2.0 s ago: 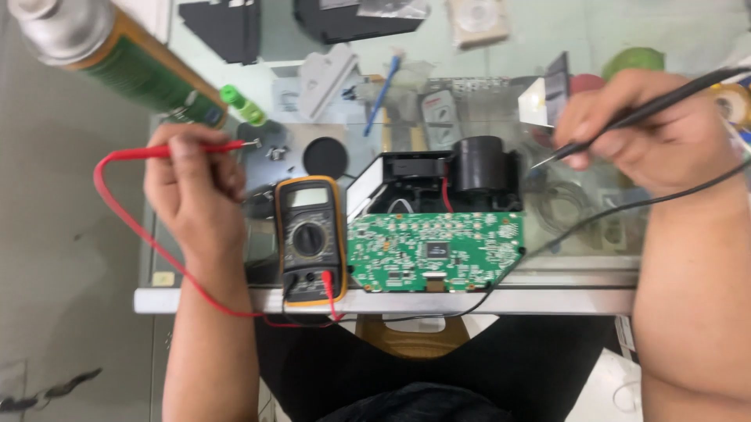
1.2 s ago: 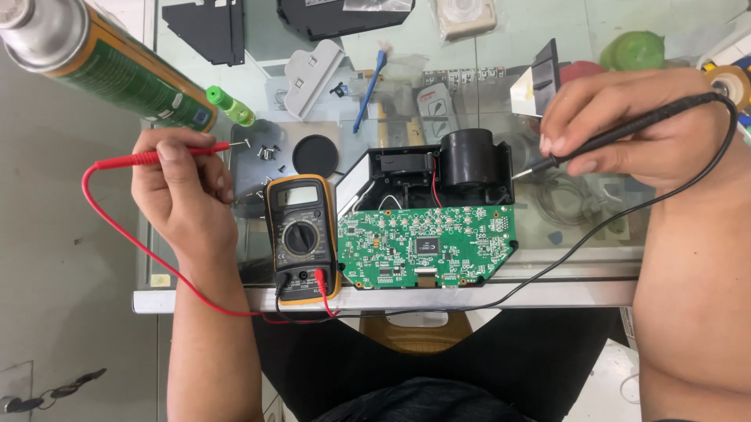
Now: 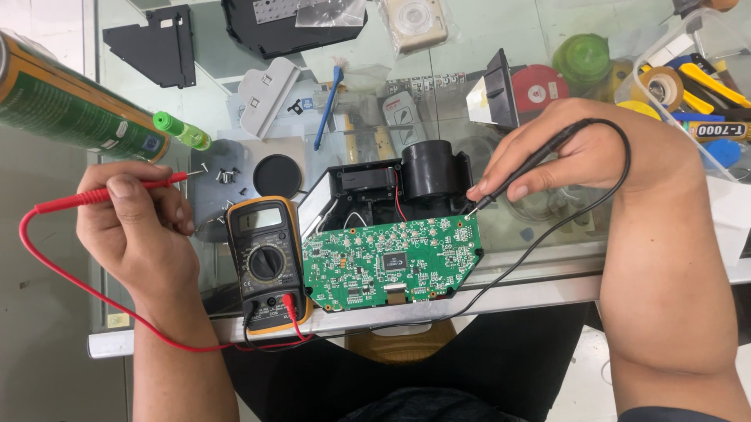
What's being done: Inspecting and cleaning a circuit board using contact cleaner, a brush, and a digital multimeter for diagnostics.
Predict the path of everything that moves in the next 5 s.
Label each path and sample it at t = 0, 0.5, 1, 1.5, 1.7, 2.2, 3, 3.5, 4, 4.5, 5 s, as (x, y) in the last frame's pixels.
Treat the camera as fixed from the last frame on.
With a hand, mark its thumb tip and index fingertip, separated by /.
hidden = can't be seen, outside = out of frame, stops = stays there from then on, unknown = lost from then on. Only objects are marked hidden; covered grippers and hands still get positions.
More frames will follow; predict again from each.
red multimeter probe: (117, 191) (118, 193) (73, 190) (82, 243) (77, 245) (81, 242) (243, 299) (247, 296) (249, 293) (239, 302) (231, 303)
black multimeter probe: (528, 165) (526, 164) (519, 158) (523, 167) (525, 168) (526, 171) (518, 174) stops
left hand: (116, 177)/(157, 182) (117, 178)/(158, 183) (66, 182)/(90, 176) (95, 236)/(106, 229) (77, 239)/(101, 232) (69, 236)/(109, 229) (266, 299)/(276, 286) (268, 294)/(277, 284) (271, 292)/(277, 280) (258, 303)/(272, 291) (252, 302)/(262, 293)
right hand: (513, 201)/(483, 194) (507, 200)/(479, 197) (507, 193)/(483, 185) (525, 177)/(495, 174) stops

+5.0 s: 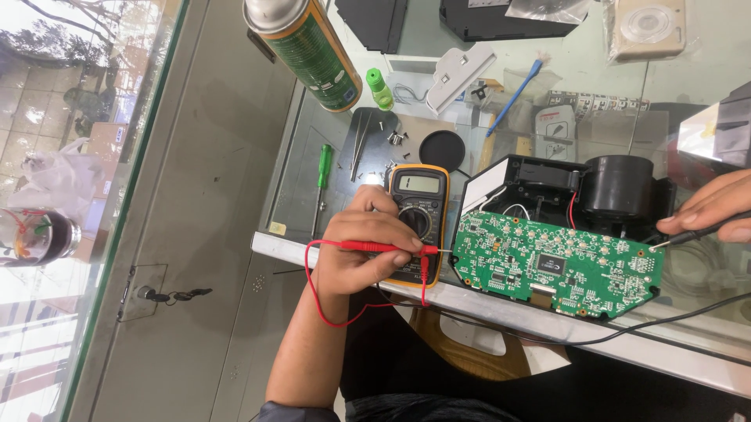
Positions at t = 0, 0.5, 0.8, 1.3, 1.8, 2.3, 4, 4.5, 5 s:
red multimeter probe: (390, 247) (440, 304) (434, 309) (442, 300) stops
black multimeter probe: (708, 229) (705, 239) (701, 241) (701, 238) (699, 238) (701, 236) hidden (708, 234) outside
left hand: (408, 253)/(416, 250) (436, 313)/(460, 290) (441, 304)/(437, 289) (454, 294)/(448, 283) (451, 288)/(445, 278) (449, 290)/(445, 277) (452, 290)/(448, 280) (454, 290)/(447, 280) (446, 292)/(444, 279)
right hand: (726, 234)/(680, 217) (727, 244)/(682, 225) stops

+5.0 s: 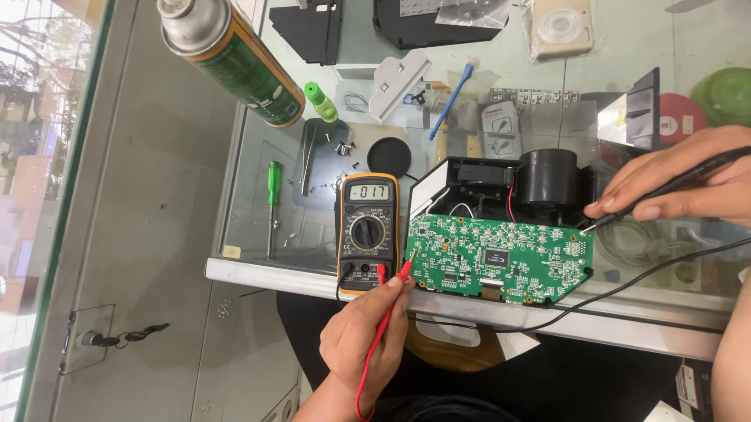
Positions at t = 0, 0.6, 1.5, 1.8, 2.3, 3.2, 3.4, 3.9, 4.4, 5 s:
red multimeter probe: (392, 302) (393, 304) (394, 311) (393, 317) (394, 321) (393, 309) stops
black multimeter probe: (661, 191) (660, 188) (657, 190) (539, 158) (511, 161) (511, 167) stops
right hand: (638, 220)/(607, 209) (640, 216)/(608, 208) (648, 206)/(612, 193) (517, 184)/(497, 164) (485, 188)/(463, 171) (487, 188)/(464, 176) stops

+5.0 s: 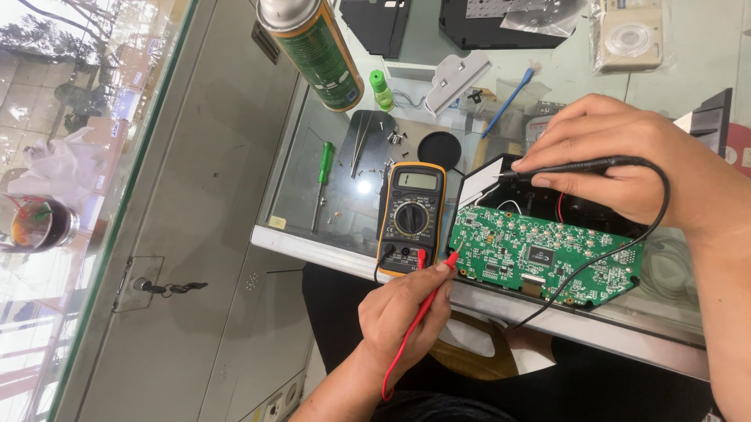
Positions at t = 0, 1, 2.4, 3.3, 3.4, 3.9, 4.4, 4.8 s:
red multimeter probe: (434, 291) (429, 288) (433, 311) (431, 293) stops
black multimeter probe: (568, 166) (567, 167) (545, 187) stops
left hand: (444, 281)/(442, 271) (439, 281)/(436, 268) (440, 304)/(444, 294) (442, 286)/(439, 276) (442, 287)/(440, 276) (441, 287)/(440, 276) (447, 281)/(443, 273) (447, 283)/(443, 272)
right hand: (542, 189)/(518, 172) (542, 189)/(518, 171) (524, 204)/(497, 189) stops

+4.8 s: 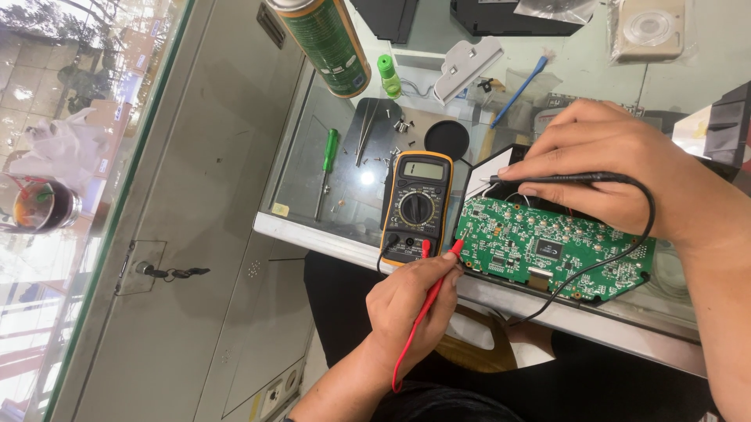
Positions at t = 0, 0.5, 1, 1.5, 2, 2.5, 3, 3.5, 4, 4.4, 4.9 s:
red multimeter probe: (440, 281) (441, 284) (442, 284) (434, 284) (446, 302) (477, 330) (495, 335) (564, 277) (683, 314) (577, 307) (606, 301)
black multimeter probe: (555, 178) (555, 178) (555, 178) (556, 179) (559, 178) (730, 181) (578, 161) stops
left hand: (453, 273)/(449, 262) (452, 274)/(451, 268) (454, 275)/(452, 267) (448, 279)/(445, 263) (456, 301)/(459, 287) (485, 326)/(497, 316) (511, 334)/(516, 324) (569, 299)/(586, 283) (698, 328)/(725, 304) (596, 301)/(608, 300) (648, 302)/(625, 305)
right hand: (532, 195)/(504, 176) (534, 192)/(505, 177) (533, 193)/(504, 178) (533, 194)/(504, 176) (537, 193)/(509, 174) (677, 191)/(657, 182) (548, 178)/(527, 161) (550, 179)/(528, 169) (554, 176)/(532, 171) stops

